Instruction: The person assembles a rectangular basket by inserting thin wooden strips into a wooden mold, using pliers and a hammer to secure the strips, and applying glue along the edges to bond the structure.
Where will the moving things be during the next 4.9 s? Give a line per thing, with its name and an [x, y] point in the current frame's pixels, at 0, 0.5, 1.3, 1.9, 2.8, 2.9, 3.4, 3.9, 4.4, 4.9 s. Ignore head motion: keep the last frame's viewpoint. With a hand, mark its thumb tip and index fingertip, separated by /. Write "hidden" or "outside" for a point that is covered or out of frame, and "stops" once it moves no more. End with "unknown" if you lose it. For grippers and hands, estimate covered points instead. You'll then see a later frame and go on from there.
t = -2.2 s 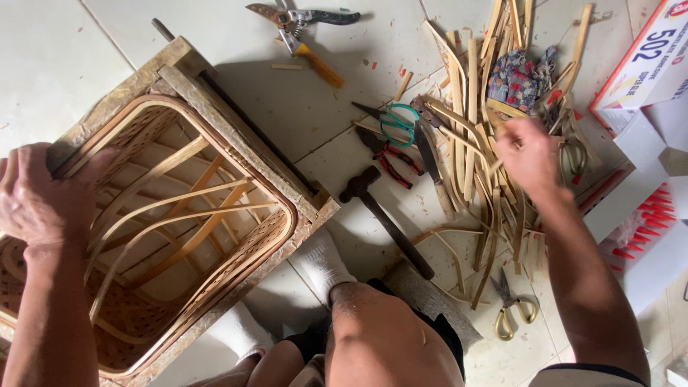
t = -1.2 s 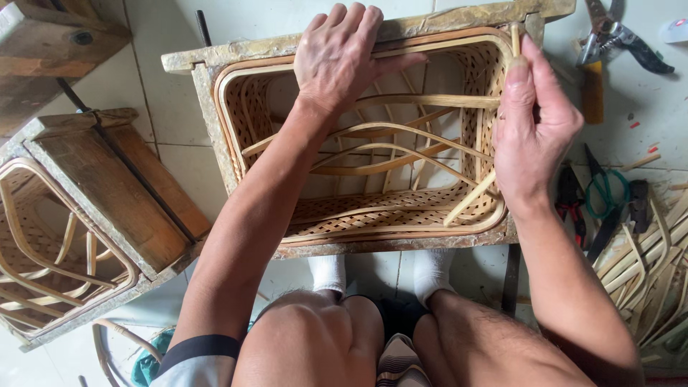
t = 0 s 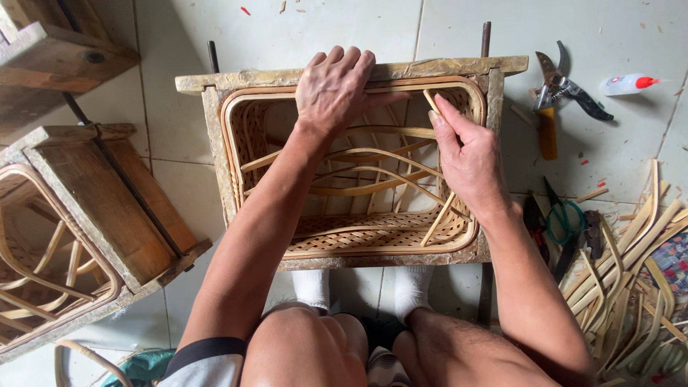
wooden mold with woven basket: [353, 167] [369, 158] [371, 159] [369, 157] [386, 149] [389, 148] [374, 121] [370, 138] [384, 151] [357, 148]
hammer with dark handle: [487, 285] [487, 285] [561, 278] [500, 276] [484, 283] [475, 268] [326, 246] [278, 225] [603, 306] [481, 283]
thin bamboo strip: [454, 172] [480, 157] stops
left hand: [405, 98]/[366, 60] [379, 240]/[402, 193] [380, 258]/[423, 242] [379, 260]/[422, 242] [381, 250]/[384, 235] [383, 247]/[384, 233] [391, 228]/[394, 212] [391, 238]/[392, 221] [335, 256]/[325, 234] [345, 266]/[336, 219]
right hand: [437, 115]/[439, 94] [541, 155]/[549, 136] [544, 287]/[542, 285] [509, 286]/[509, 266] [495, 288]/[492, 264] [487, 280]/[481, 254] [357, 257]/[320, 228] [301, 237]/[283, 212] [571, 290]/[562, 292] [456, 317]/[459, 302]

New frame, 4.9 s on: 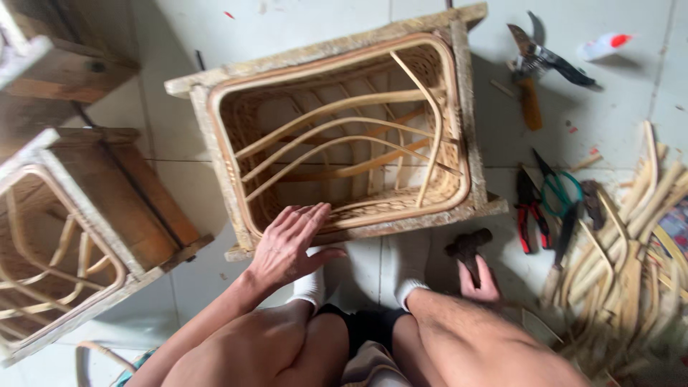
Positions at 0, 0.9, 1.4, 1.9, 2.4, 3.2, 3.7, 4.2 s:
wooden mold with woven basket: [339, 138] [402, 151] [363, 141] [363, 141] [363, 141] [328, 139] [332, 162] [329, 148]
hammer with dark handle: [473, 263] [492, 280] [462, 282] stops
thin bamboo strip: hidden hidden hidden hidden hidden outside [665, 170] [516, 194]
left hand: [335, 253]/[322, 206] [346, 57]/[354, 35] [256, 122]/[228, 96] [251, 71]/[235, 80] [284, 96]/[268, 54] [309, 251]/[310, 200] [308, 265]/[308, 225] [328, 250]/[331, 222]
right hand: [450, 298]/[452, 284] [476, 271]/[498, 262] [515, 270]/[531, 262] [565, 313]/[565, 315] [659, 242]/[670, 237] outside unknown

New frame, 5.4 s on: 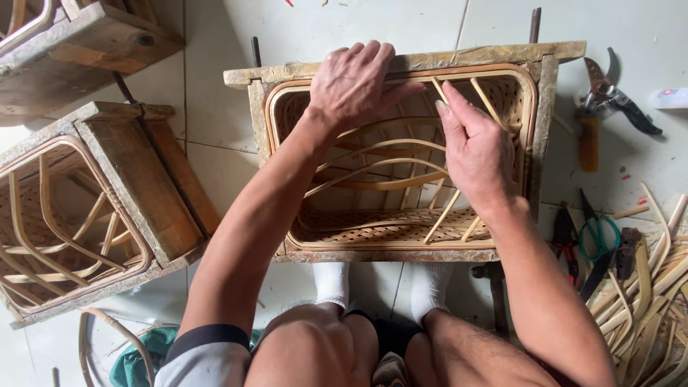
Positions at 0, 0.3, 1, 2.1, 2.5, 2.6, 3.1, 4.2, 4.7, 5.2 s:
wooden mold with woven basket: [398, 159] [393, 160] [398, 118] [393, 118] [411, 150] [417, 150] [430, 139] [416, 141] [416, 141] [398, 110]
thin bamboo strip: [460, 156] [453, 157] [483, 136] stops
thin bamboo strip: hidden hidden outside [655, 257] [620, 304] [545, 221] [439, 147] [421, 185] [396, 120] [396, 120]
left hand: [418, 92]/[380, 58] [418, 86]/[379, 58] [380, 106]/[371, 61] [376, 239]/[378, 209] [384, 261]/[381, 231] [387, 263]/[383, 231] [380, 264]/[375, 226] [367, 76]/[410, 54] [343, 195]/[350, 165] [331, 231]/[336, 200]
right hand: [443, 104]/[446, 81] [436, 109]/[434, 91] [528, 192]/[539, 185] [643, 271]/[661, 271] [635, 197]/[634, 170] [559, 161]/[555, 134] [438, 110]/[437, 82] [397, 105]/[398, 74] [670, 280]/[683, 270] [634, 303]/[643, 303]

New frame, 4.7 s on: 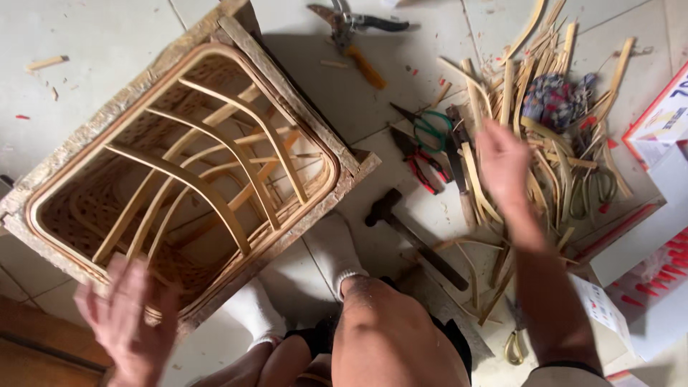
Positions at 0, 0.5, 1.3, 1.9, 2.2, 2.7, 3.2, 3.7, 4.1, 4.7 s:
wooden mold with woven basket: [188, 177] [180, 170] [182, 169] [184, 164] [187, 167] [166, 168] [192, 185] [212, 191] [216, 189] [206, 204]
thin bamboo strip: hidden hidden hidden hidden hidden [465, 210] [518, 176] [159, 228] [169, 231] [282, 190]
knife with wooden handle: [459, 177] [459, 177] [497, 158] [501, 139] stops
left hand: [175, 274]/[140, 252] [218, 299]/[191, 276] [220, 296]/[195, 275] [219, 293]/[193, 273] [221, 295]/[196, 274] [209, 299]/[179, 279] [227, 307]/[203, 287] [236, 326]/[208, 307] [233, 329]/[204, 309] [234, 344]/[200, 324]
right hand: [473, 134]/[476, 120] [497, 159]/[502, 154] [493, 177]/[497, 178] [499, 164]/[502, 159] [479, 154]/[482, 157] [452, 243]/[457, 232] [522, 155]/[515, 157] [109, 192]/[84, 168] [114, 195]/[94, 176] [255, 161]/[236, 150]

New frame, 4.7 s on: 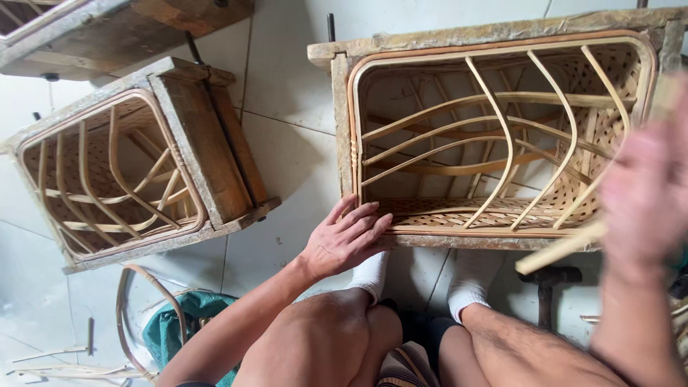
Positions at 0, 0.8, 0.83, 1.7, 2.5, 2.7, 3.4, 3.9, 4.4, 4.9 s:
wooden mold with woven basket: [495, 134] [513, 131] [509, 131] [498, 146] [504, 150] [501, 124] [468, 138] [477, 150] [495, 141] [508, 140]
hammer with dark handle: [546, 296] [559, 307] [558, 306] outside outside [561, 224] [372, 163] [401, 113] [510, 188] [515, 210]
left hand: [387, 249]/[392, 216] [369, 217]/[359, 186] [369, 217]/[359, 186] [363, 217]/[357, 194] [362, 209]/[358, 211] [341, 191]/[354, 192] [321, 191]/[341, 176] [359, 203]/[343, 172] [342, 200]/[330, 169] [391, 249]/[393, 211]
right hand: [632, 156]/[637, 133] [536, 299]/[563, 299] [537, 298]/[562, 298] outside outside/[683, 134] [543, 233]/[533, 232] [380, 187]/[365, 148] [398, 126]/[390, 93] [496, 177]/[488, 187] [514, 227]/[516, 222]

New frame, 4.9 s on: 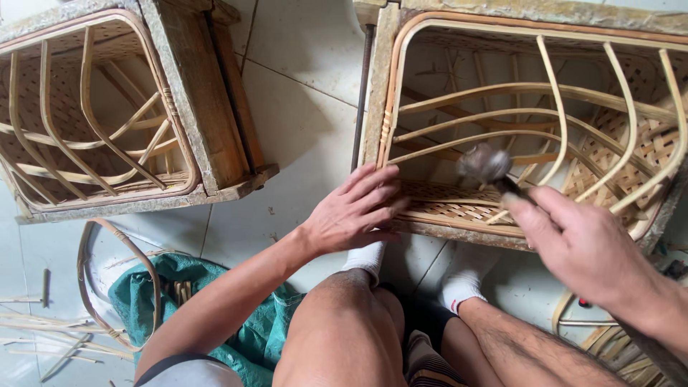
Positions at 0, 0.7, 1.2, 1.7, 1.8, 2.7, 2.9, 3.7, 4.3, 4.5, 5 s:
wooden mold with woven basket: [532, 129] [532, 141] [542, 145] [522, 124] [525, 122] [523, 126] [508, 113] [541, 126] [494, 139] [504, 136] [540, 135]
hammer with dark handle: [521, 199] [473, 199] [455, 215] [530, 283] [505, 266] [616, 284] [646, 276] outside outside outside [512, 27]
left hand: [394, 233]/[401, 195] [395, 251]/[368, 170] [390, 242]/[361, 167] [402, 228]/[423, 203] [398, 224]/[429, 207] [440, 229]/[462, 196] [451, 230]/[464, 199] [473, 155]/[493, 111] [476, 51]/[447, 13] [479, 52]/outside [402, 173]/[352, 117]
right hand: [520, 215]/[518, 210] [470, 217]/[462, 211] [463, 231]/[461, 219] [536, 286]/[545, 250] [519, 286]/[526, 249] [597, 291]/[595, 285] [635, 294]/[629, 285] outside/[687, 240] outside outside [509, 41]/[499, 37]

